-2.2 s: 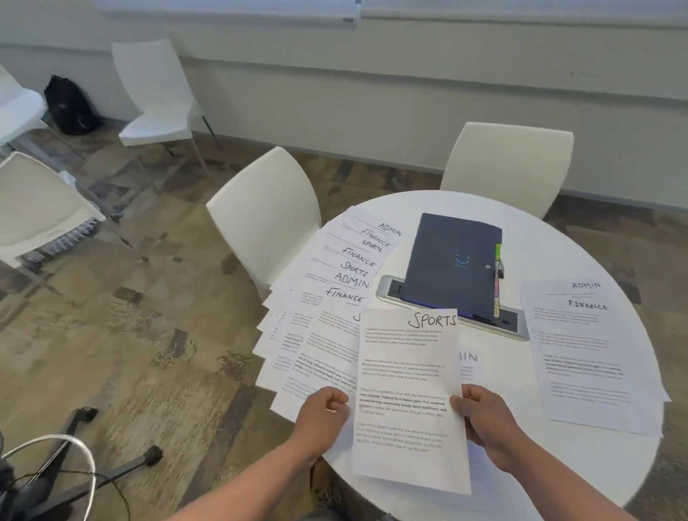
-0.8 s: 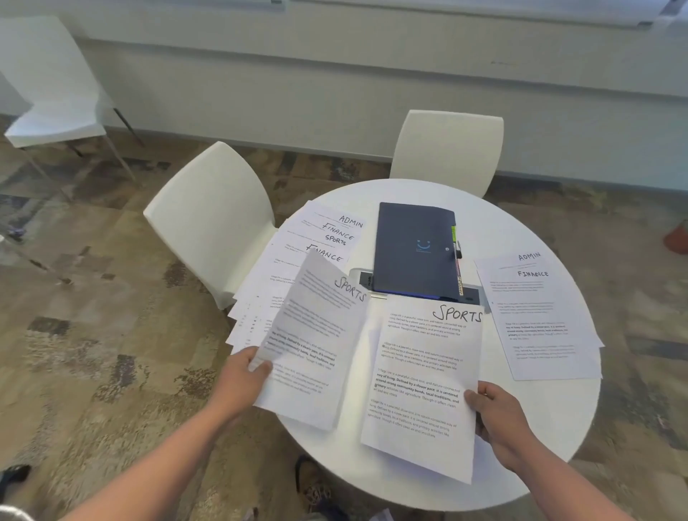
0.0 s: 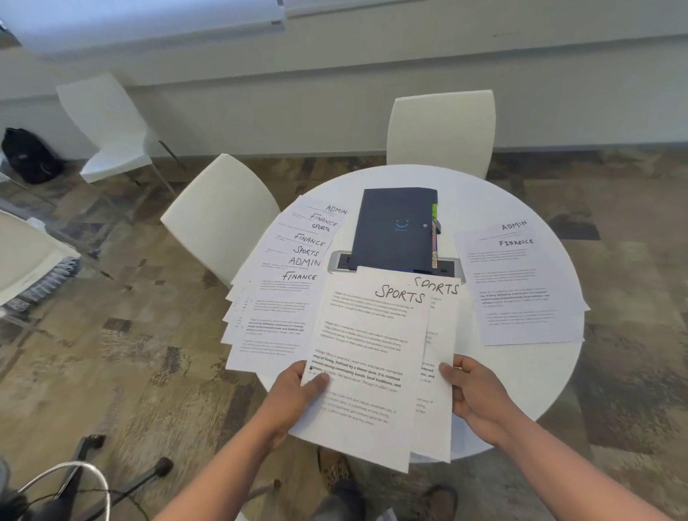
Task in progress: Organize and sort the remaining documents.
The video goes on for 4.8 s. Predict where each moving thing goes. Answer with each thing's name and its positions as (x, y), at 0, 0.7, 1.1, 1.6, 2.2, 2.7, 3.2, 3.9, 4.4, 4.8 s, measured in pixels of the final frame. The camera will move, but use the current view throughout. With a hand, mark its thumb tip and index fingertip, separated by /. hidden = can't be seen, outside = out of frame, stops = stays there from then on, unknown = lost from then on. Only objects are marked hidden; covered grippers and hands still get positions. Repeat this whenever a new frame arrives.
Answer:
stack of white SPORTS sheets: (432, 365) (383, 380) (372, 344) (369, 370) (370, 351) (357, 332) (339, 295) (335, 295) (335, 298) (337, 302)
white SPORTS sheet: (365, 365) (380, 391) hidden hidden hidden hidden hidden hidden hidden hidden
left hand: (330, 376)/(334, 372) (346, 379)/(349, 376) (337, 368)/(340, 354) (329, 379)/(337, 362) (331, 360)/(340, 351) (297, 345)/(300, 345) (221, 319)/(219, 316) (235, 312)/(226, 319) (235, 321)/(230, 315) (225, 321)/(226, 322)
right hand: (442, 370)/(434, 366) (435, 356)/(416, 364) (418, 350)/(409, 340) (414, 368)/(405, 364) (411, 359)/(401, 354) (391, 341)/(382, 338) (356, 312)/(353, 306) (348, 311)/(348, 307) (349, 313)/(349, 309) (350, 318)/(349, 313)

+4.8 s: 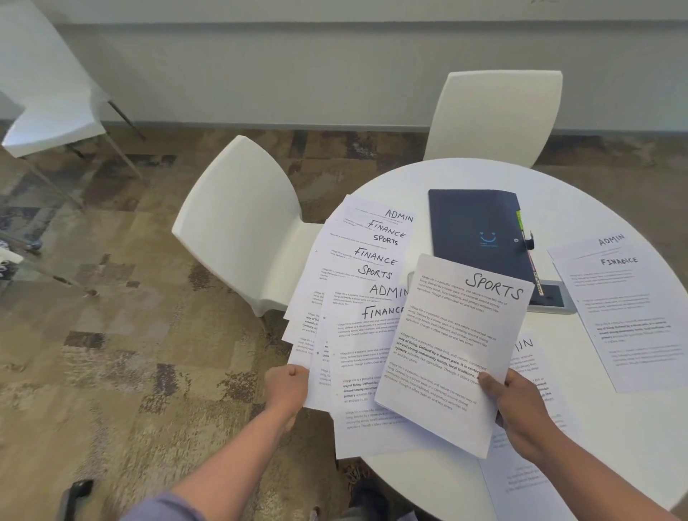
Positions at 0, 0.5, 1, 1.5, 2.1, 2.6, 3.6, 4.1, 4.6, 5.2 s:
stack of white SPORTS sheets: (455, 352) (464, 358) (482, 364) (512, 353) (542, 361) (548, 386) (486, 383) (484, 403) (475, 386) (461, 338)
white SPORTS sheet with blue stamp: (318, 314) (321, 313) (335, 267) (360, 266) (427, 343) (425, 378) hidden hidden hidden hidden
left hand: (299, 379)/(305, 382) (300, 361)/(303, 365) (289, 324)/(294, 330) (315, 337)/(316, 338) (422, 411)/(404, 399) (431, 394)/(425, 384) (442, 408)/(435, 384) (438, 409)/(442, 390) (434, 392)/(438, 378) (318, 348)/(318, 338)
right hand: (482, 377)/(476, 368) (492, 384)/(485, 377) (522, 385)/(516, 381) (548, 375)/(542, 371) (538, 373)/(531, 364) (540, 399)/(524, 383) (527, 405)/(521, 390) (537, 410)/(533, 406) (533, 398)/(525, 395) (490, 353)/(486, 346)

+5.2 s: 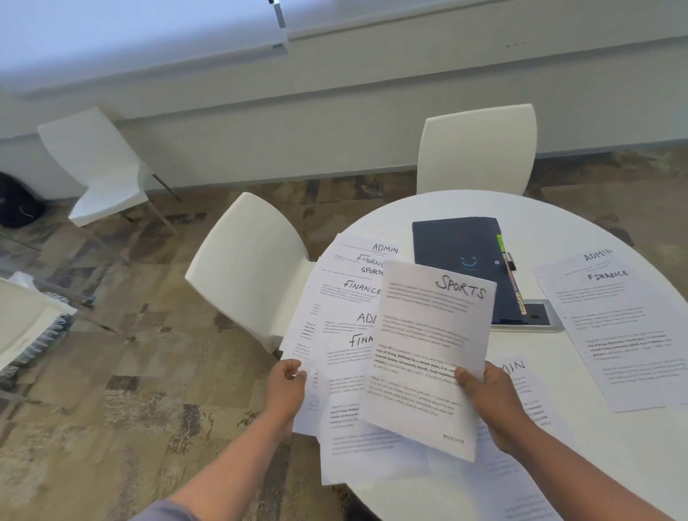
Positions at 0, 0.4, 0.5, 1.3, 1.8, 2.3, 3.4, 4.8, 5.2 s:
stack of white SPORTS sheets: (428, 357) (404, 339) (400, 337) (397, 337) (399, 340) (425, 340) (539, 384) (494, 398) (591, 439)
white SPORTS sheet with small heading: (333, 277) (333, 277) (333, 277) (324, 296) (332, 274) (343, 245) (420, 362) (436, 398) (507, 435)
left hand: (299, 373)/(299, 363) (277, 346)/(271, 340) (279, 341)/(277, 338) (282, 340)/(286, 335) (274, 301)/(280, 301) (274, 265)/(281, 264) (402, 384)/(389, 379) (424, 397)/(426, 384) (519, 452)/(510, 429)
right hand: (456, 370)/(452, 363) (423, 355)/(423, 346) (418, 353)/(417, 344) (414, 351)/(415, 345) (419, 355)/(419, 347) (447, 359)/(449, 352) (521, 394)/(519, 385) (574, 421)/(568, 406) outside/(666, 427)

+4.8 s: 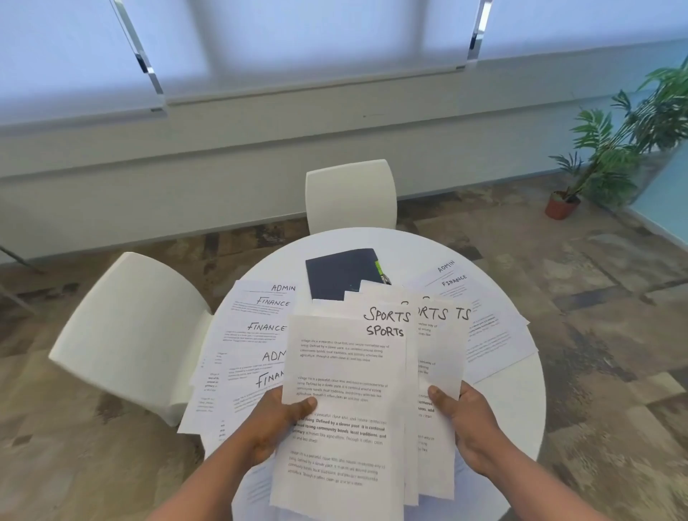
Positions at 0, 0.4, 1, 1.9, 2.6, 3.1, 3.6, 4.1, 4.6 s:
stack of white SPORTS sheets: (376, 392) (442, 401) (453, 414) (400, 333) (419, 352) (411, 388) (442, 386) (521, 377) (503, 352)
white SPORTS sheet with small heading: (342, 414) (426, 431) (452, 429) hidden hidden hidden hidden hidden hidden
left hand: (320, 408)/(323, 398) (397, 429)/(392, 414) (412, 413)/(406, 404) (355, 355)/(356, 341) (361, 365)/(366, 347) (365, 386)/(373, 375) (379, 390)/(397, 370) (474, 399)/(472, 382) (487, 400)/(471, 376)
right hand: (432, 392)/(428, 382) (499, 382)/(484, 376) (504, 361)/(473, 365) (436, 353)/(430, 340) (437, 376)/(439, 354) (440, 400)/(437, 380) (474, 382)/(468, 372) (586, 385)/(563, 376) (573, 404)/(556, 386)

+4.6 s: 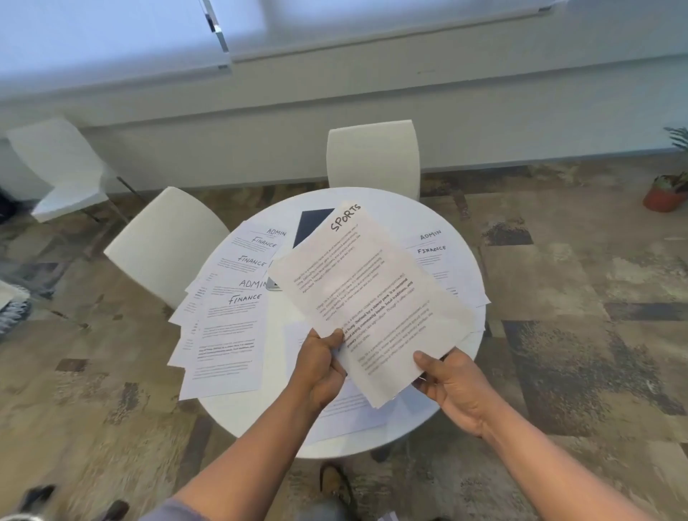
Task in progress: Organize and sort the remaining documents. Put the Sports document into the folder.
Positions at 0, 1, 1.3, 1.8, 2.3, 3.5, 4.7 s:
stack of white SPORTS sheets: (371, 301) (315, 324) (318, 327) (322, 325) (327, 305) (379, 303) (410, 263)
left hand: (343, 337)/(340, 315) (256, 330)/(260, 326) (256, 330)/(264, 328) (266, 335)/(275, 326) (269, 295)/(278, 289) (336, 302)/(336, 302) (339, 281)/(334, 273)
right hand: (413, 357)/(408, 340) (362, 344)/(353, 330) (363, 343)/(356, 331) (366, 350)/(356, 337) (379, 326)/(375, 315) (412, 295)/(408, 293) (433, 262)/(430, 258)

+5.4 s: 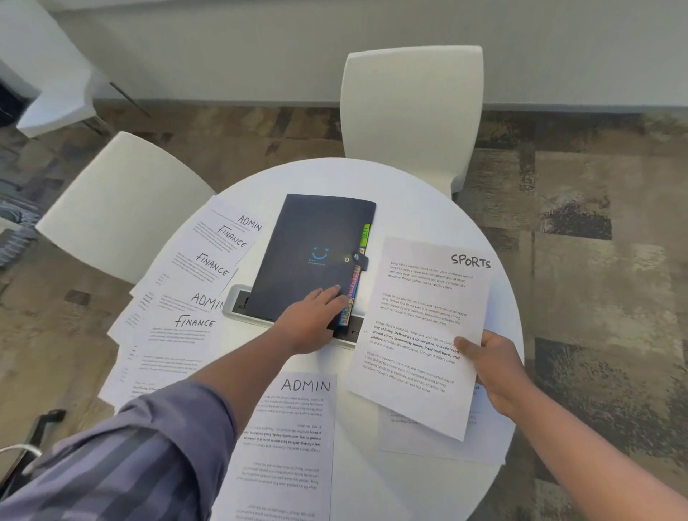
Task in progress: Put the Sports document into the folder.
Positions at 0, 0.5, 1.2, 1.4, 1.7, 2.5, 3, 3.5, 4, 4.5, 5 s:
stack of white SPORTS sheets: (424, 333) (414, 338) (340, 382) (319, 404) (296, 410) (289, 411) (249, 409) (162, 401) (181, 398) stops
dark blue expanding folder: (314, 259) (307, 260) (265, 329) (257, 352) (246, 351) (219, 346) (220, 348) (206, 353) (207, 353) (208, 346) (198, 354)
left hand: (326, 327)/(343, 295) (299, 307)/(306, 302) (194, 398)/(213, 366) (183, 427)/(211, 390) (182, 429)/(203, 383) (195, 418)/(190, 423) (182, 397)/(177, 340) (183, 405)/(166, 342) (181, 405)/(156, 337) (179, 406)/(180, 337) (163, 413)/(147, 340)
right hand: (458, 341)/(453, 335) (449, 344)/(444, 338) (384, 385)/(372, 378) (358, 404)/(346, 398) (336, 410)/(324, 403) (332, 408)/(324, 399) (295, 405)/(275, 413) (193, 369)/(190, 384) (217, 368)/(219, 376) (213, 356)/(218, 366) (220, 365)/(214, 372)

